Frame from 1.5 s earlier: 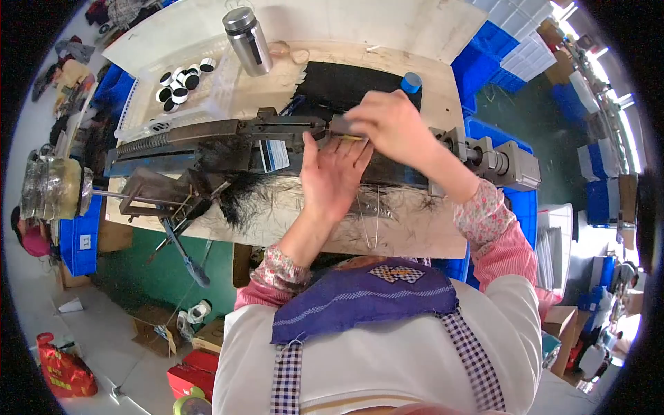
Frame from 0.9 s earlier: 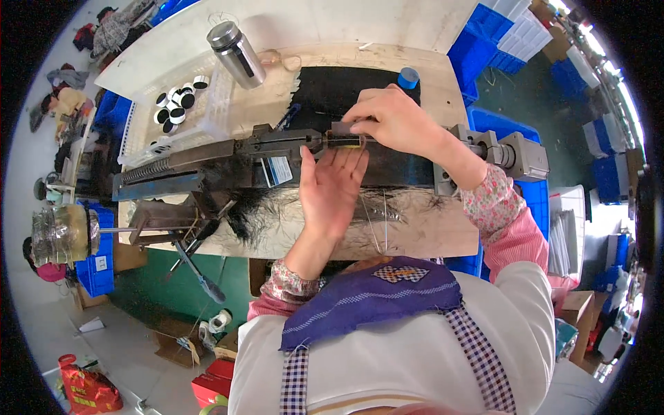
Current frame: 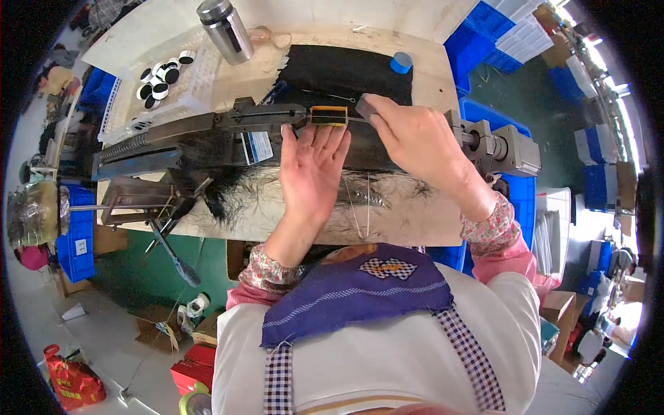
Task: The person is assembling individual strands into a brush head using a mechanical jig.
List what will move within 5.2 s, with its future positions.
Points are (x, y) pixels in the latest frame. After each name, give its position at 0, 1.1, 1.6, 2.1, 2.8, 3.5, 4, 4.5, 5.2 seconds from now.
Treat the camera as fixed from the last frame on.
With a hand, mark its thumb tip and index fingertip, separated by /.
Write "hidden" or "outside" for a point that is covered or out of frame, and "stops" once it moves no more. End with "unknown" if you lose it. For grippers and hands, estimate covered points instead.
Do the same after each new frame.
gray metal block: (365, 107) (379, 215) (414, 204) (399, 203) (365, 143) (333, 95) hidden hidden hidden
small yellow bristle tray: (329, 115) (349, 127) (366, 144) stops
pale clamp lever handle: hidden (318, 164) (318, 164) (318, 164) (324, 149) (243, 166) (243, 166) (243, 166) (257, 163)
wire brush stem: (356, 118) (356, 118) (356, 118) (356, 118) (333, 104) (315, 93) hidden hidden hidden
wire brush stem: (360, 210) (360, 210) (366, 221) (372, 231) (330, 139) (296, 229) (354, 114) (324, 112) (325, 116)
left hand: (281, 128)/(327, 117) (333, 135)/(345, 129) (189, 242)/(160, 232) (288, 221)/(242, 191) (349, 142)/(359, 155) (298, 231)/(302, 230) (344, 124)/(338, 125) (266, 162)/(291, 187) (247, 142)/(288, 149)
right hand: (380, 116)/(376, 97) (377, 223)/(388, 210) (412, 209)/(409, 196) (404, 202)/(397, 197) (377, 110)/(376, 107) (355, 102)/(352, 98) (369, 126)/(370, 114) (318, 121)/(316, 111) (323, 125)/(318, 117)

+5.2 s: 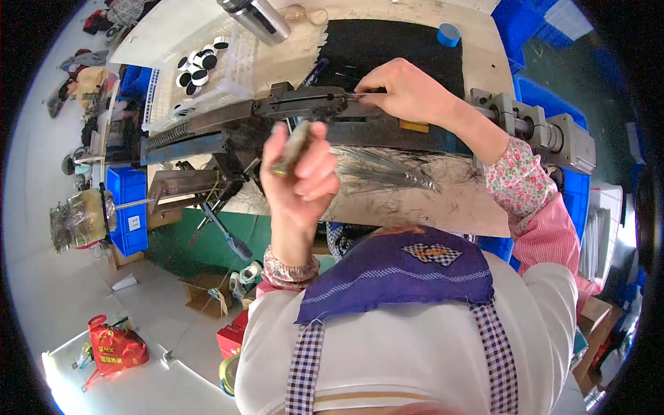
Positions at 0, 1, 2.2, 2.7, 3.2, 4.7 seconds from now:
gray metal block: hidden hidden hidden (384, 75) (378, 83) (371, 69)
small yellow bristle tray: (414, 126) (424, 120) (370, 94) (377, 95) (368, 95) (368, 96)
pale clamp lever handle: (293, 148) (353, 156) stops
wire brush stem: (365, 94) (396, 101) stops
left hand: (283, 127)/(325, 132) (257, 176)/(268, 177) (378, 95)/(392, 107) (346, 96)/(399, 83) (325, 110)/(384, 92) (317, 103)/(374, 93)
right hand: (365, 103)/(360, 94) (433, 123)/(431, 109) (387, 91)/(381, 85) (386, 80)/(382, 69) (395, 79)/(387, 73) (392, 75)/(385, 66)

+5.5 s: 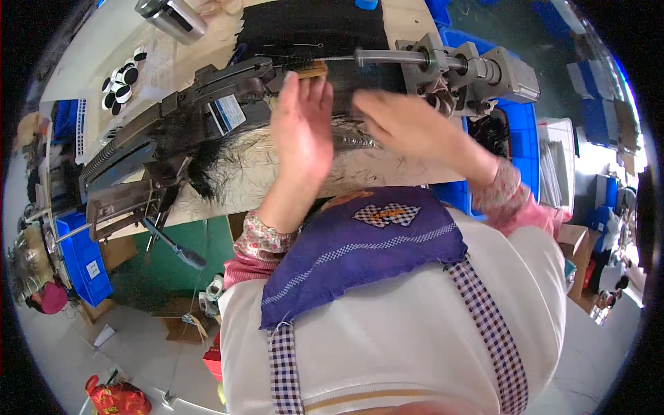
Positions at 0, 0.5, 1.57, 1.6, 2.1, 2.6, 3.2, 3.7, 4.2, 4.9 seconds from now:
gray metal block: (358, 105) (365, 150) hidden hidden hidden hidden (333, 62) (330, 14) hidden hidden
small yellow bristle tray: (310, 70) (340, 90) stops
pale clamp lever handle: (296, 121) (296, 121) (296, 121) (296, 121) (296, 121) (296, 121) (236, 122) (212, 137) (233, 126) (266, 111)
wire brush stem: hidden hidden (321, 167) (295, 161) (198, 169) hidden hidden (332, 102) (304, 51) (272, 67)
left hand: (285, 78)/(302, 71) (238, 207)/(217, 185) (311, 159)/(333, 155) (289, 160)/(317, 159) (224, 177)/(242, 169) (253, 163)/(266, 167) (202, 117)/(209, 123) (327, 125)/(325, 121) (267, 70)/(273, 66) (289, 106)/(296, 110)
right hand: (369, 122)/(360, 105) (364, 154)/(369, 145) (427, 229)/(326, 44) (495, 298)/outside unknown

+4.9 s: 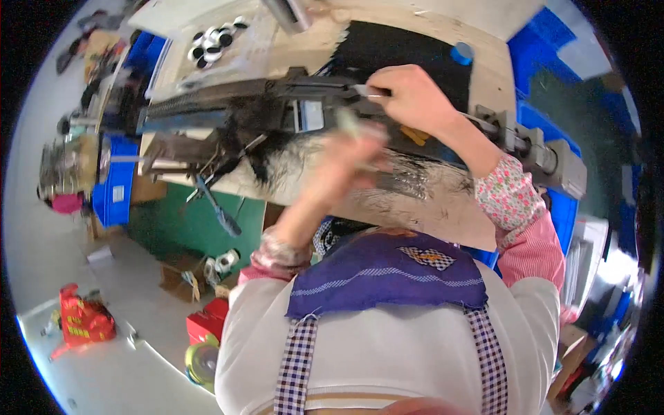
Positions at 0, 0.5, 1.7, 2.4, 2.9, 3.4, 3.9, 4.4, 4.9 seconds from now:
gray metal block: hidden hidden hidden (417, 51) (393, 91) (395, 88) (412, 140) (422, 181) (427, 191)
small yellow bristle tray: (415, 135) (417, 129) (389, 96) (388, 94) (386, 98) (391, 96) (380, 91) (400, 114) (404, 131)
pale clamp lever handle: (350, 127) (358, 145) stops
wire brush stem: (371, 92) (413, 104) stops
left hand: (371, 131)/(374, 135) (242, 146)/(263, 149) (393, 100)/(402, 111) (350, 83)/(408, 87) (336, 99)/(392, 95) (340, 89)/(392, 87) (331, 94)/(385, 91) (377, 108)/(394, 110) (220, 178)/(182, 194)
right hand: (380, 97)/(374, 92) (430, 125)/(427, 113) (411, 89)/(399, 78) (419, 66)/(416, 48) (408, 94)/(402, 85) (413, 91)/(407, 83) (405, 113)/(409, 99) (430, 190)/(425, 174) (422, 196)/(424, 187)

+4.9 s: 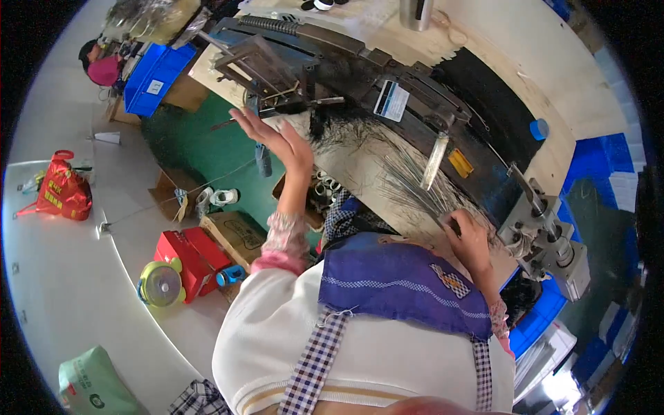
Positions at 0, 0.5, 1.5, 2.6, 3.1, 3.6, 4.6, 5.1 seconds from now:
pale clamp lever handle: (435, 161) (435, 161) (435, 161) (448, 157) (452, 162) (453, 162) (408, 116) (411, 135)
wire brush stem: hidden (488, 241) hidden (461, 178) (461, 182) (461, 178) (331, 62) (486, 185)
left hand: (282, 117)/(236, 113) (290, 121)/(235, 122) (415, 189)/(418, 193) (458, 190)/(453, 197) (457, 196)/(454, 203) (457, 195)/(453, 205) (385, 118)/(397, 124) (469, 184)/(462, 181)
right hand: (447, 228)/(453, 221) (535, 249)/(533, 250) (518, 180)/(514, 169) (511, 162)/(512, 156) (513, 166)/(516, 164) (510, 164)/(516, 161) (505, 182)/(510, 179) (506, 173)/(513, 157)

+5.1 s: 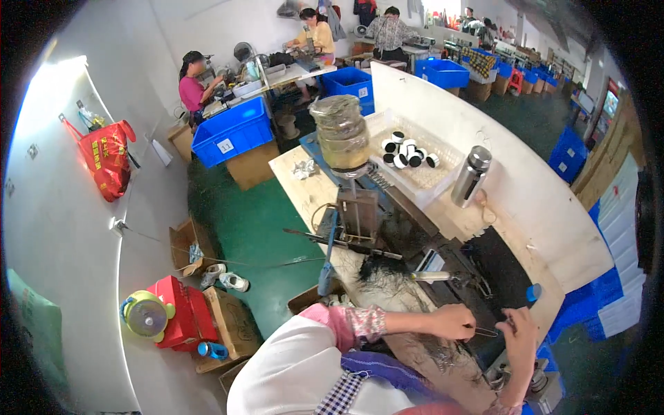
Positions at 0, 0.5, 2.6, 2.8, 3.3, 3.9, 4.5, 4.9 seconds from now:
gray metal block: hidden hidden hidden hidden hidden (514, 276) (485, 291) (506, 281)
small yellow bristle tray: (466, 321) (466, 321) (454, 378) (462, 385) (476, 289) (477, 293) stops
wire brush stem: (485, 332) (504, 303) stops
left hand: (470, 333)/(464, 332) (472, 293)/(473, 291) (493, 325)/(484, 337) (485, 307)/(480, 319) (482, 296)/(480, 308) (466, 269)/(489, 292) (464, 274)/(486, 293) (464, 271)/(483, 292)
right hand: (500, 325)/(507, 313) (491, 301)/(496, 297) (461, 370)/(466, 364) (470, 380)/(473, 373) (489, 297)/(485, 288) (509, 288)/(513, 269) (493, 302)/(492, 296) (502, 297)/(508, 288)

